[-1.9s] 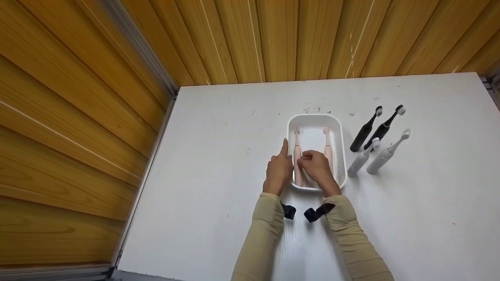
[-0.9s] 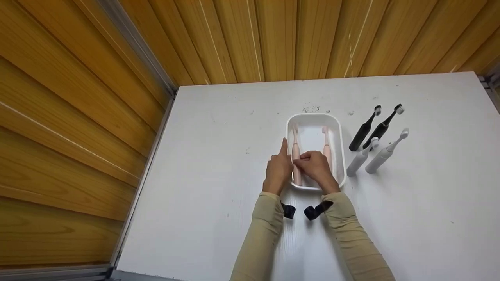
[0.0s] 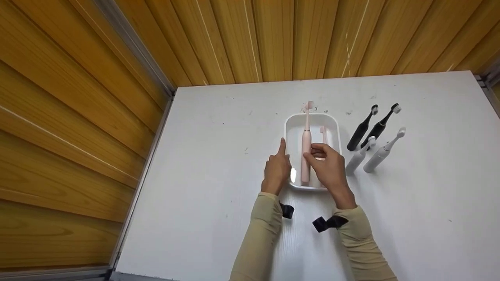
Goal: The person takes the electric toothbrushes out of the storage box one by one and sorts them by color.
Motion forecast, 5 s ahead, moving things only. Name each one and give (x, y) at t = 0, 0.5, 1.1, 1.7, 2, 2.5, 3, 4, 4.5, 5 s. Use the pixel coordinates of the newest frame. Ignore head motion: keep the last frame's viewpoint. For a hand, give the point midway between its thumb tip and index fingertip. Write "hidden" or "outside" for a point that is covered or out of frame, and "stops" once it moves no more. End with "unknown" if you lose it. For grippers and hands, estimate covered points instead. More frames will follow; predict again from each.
pink electric toothbrush: (306, 146) (314, 153) (336, 163) (363, 175) (364, 179) (363, 179) (360, 183) stops
right hand: (312, 152) (319, 160) (339, 175) (364, 186) (365, 188) (365, 189) (364, 192) (372, 198) (346, 190) (327, 172)

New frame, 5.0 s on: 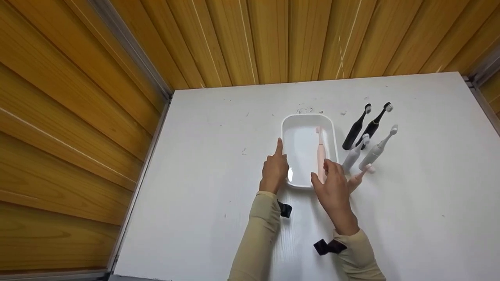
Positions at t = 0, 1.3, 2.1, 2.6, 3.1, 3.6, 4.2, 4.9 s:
pink electric toothbrush: (321, 156) (298, 157) (293, 157) (296, 151) (301, 154) (312, 171) (354, 198) (392, 184)
right hand: (323, 170) (304, 168) (298, 165) (302, 159) (306, 165) (317, 185) (357, 210) (392, 196)

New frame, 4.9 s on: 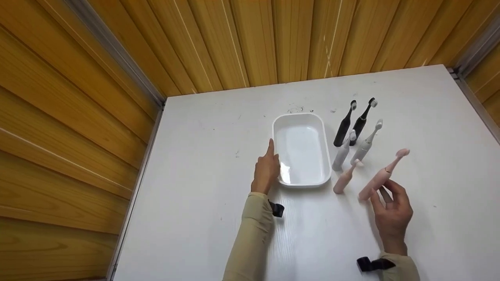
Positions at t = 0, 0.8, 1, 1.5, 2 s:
pink electric toothbrush: (381, 177) (373, 167) (371, 168) stops
right hand: (382, 189) (374, 178) stops

